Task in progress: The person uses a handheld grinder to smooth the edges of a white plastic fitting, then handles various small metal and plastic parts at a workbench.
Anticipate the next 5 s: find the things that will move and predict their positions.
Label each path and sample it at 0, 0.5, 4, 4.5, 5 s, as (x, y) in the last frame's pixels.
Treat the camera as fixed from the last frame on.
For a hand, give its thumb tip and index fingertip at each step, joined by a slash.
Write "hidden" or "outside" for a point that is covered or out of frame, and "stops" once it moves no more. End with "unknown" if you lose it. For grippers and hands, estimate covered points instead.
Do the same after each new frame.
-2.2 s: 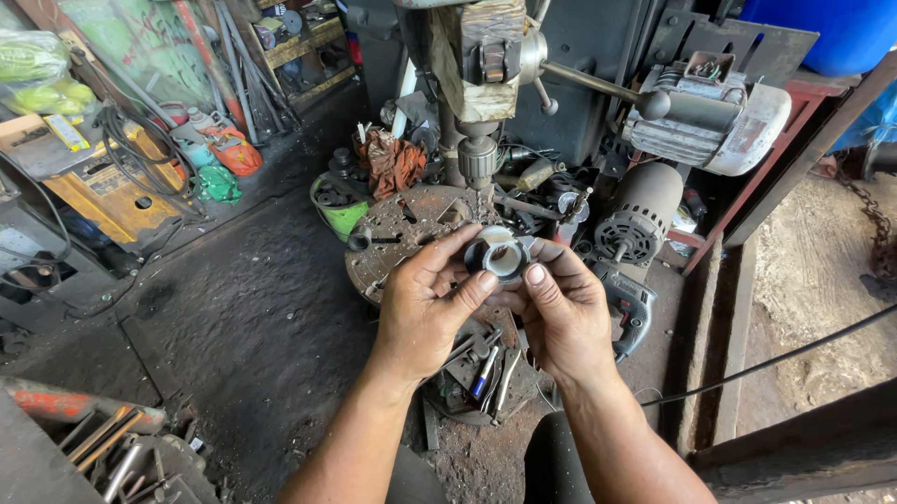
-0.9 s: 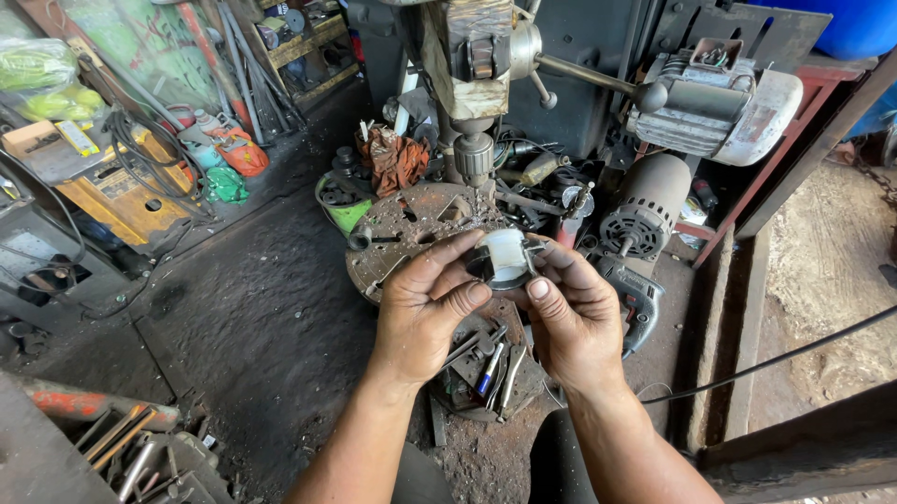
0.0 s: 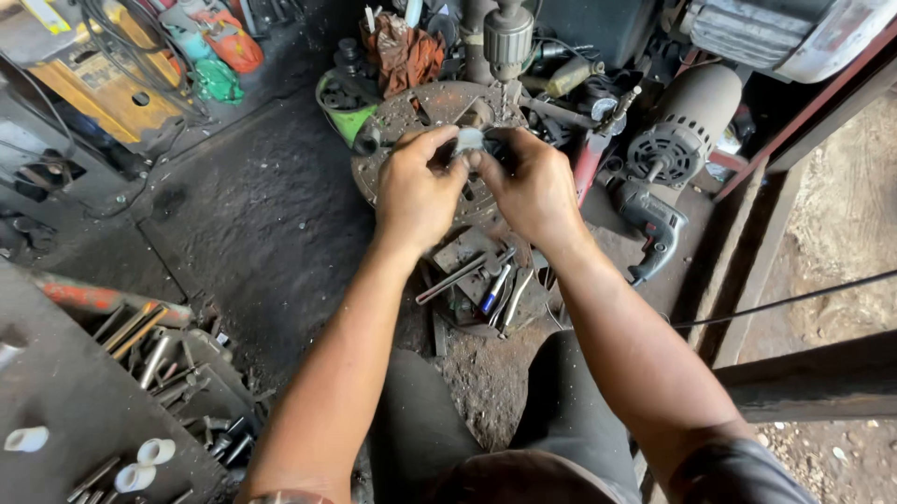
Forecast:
metal collar with white plastic bushing: (471, 143) (459, 175) hidden (243, 420) outside
short steel rod: (94, 477) (94, 477) hidden outside outside
left hand: (464, 162)/(457, 131) (457, 186)/(445, 166) (71, 466)/(86, 460) (31, 473)/(49, 458) outside
right hand: (470, 155)/(486, 135) (475, 182)/(482, 178) unknown

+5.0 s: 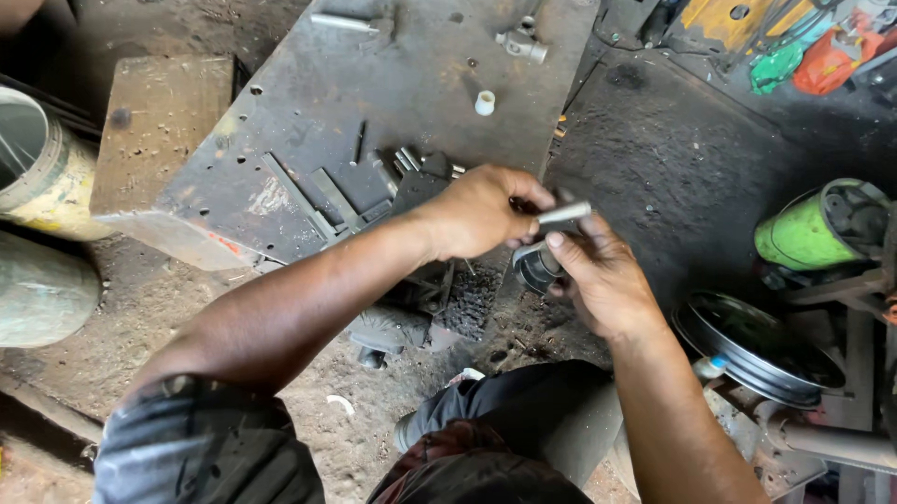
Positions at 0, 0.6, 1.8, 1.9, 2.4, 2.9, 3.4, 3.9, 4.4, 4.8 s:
metal collar with white plastic bushing: (538, 265) (555, 260) outside outside outside outside outside outside outside outside
short steel rod: (562, 214) (573, 231) outside outside outside outside outside outside outside outside
left hand: (541, 223)/(551, 201) (535, 233)/(557, 246) outside outside outside outside outside outside outside outside
right hand: (544, 235)/(548, 201) (574, 237)/(576, 215) outside outside outside outside outside outside outside outside

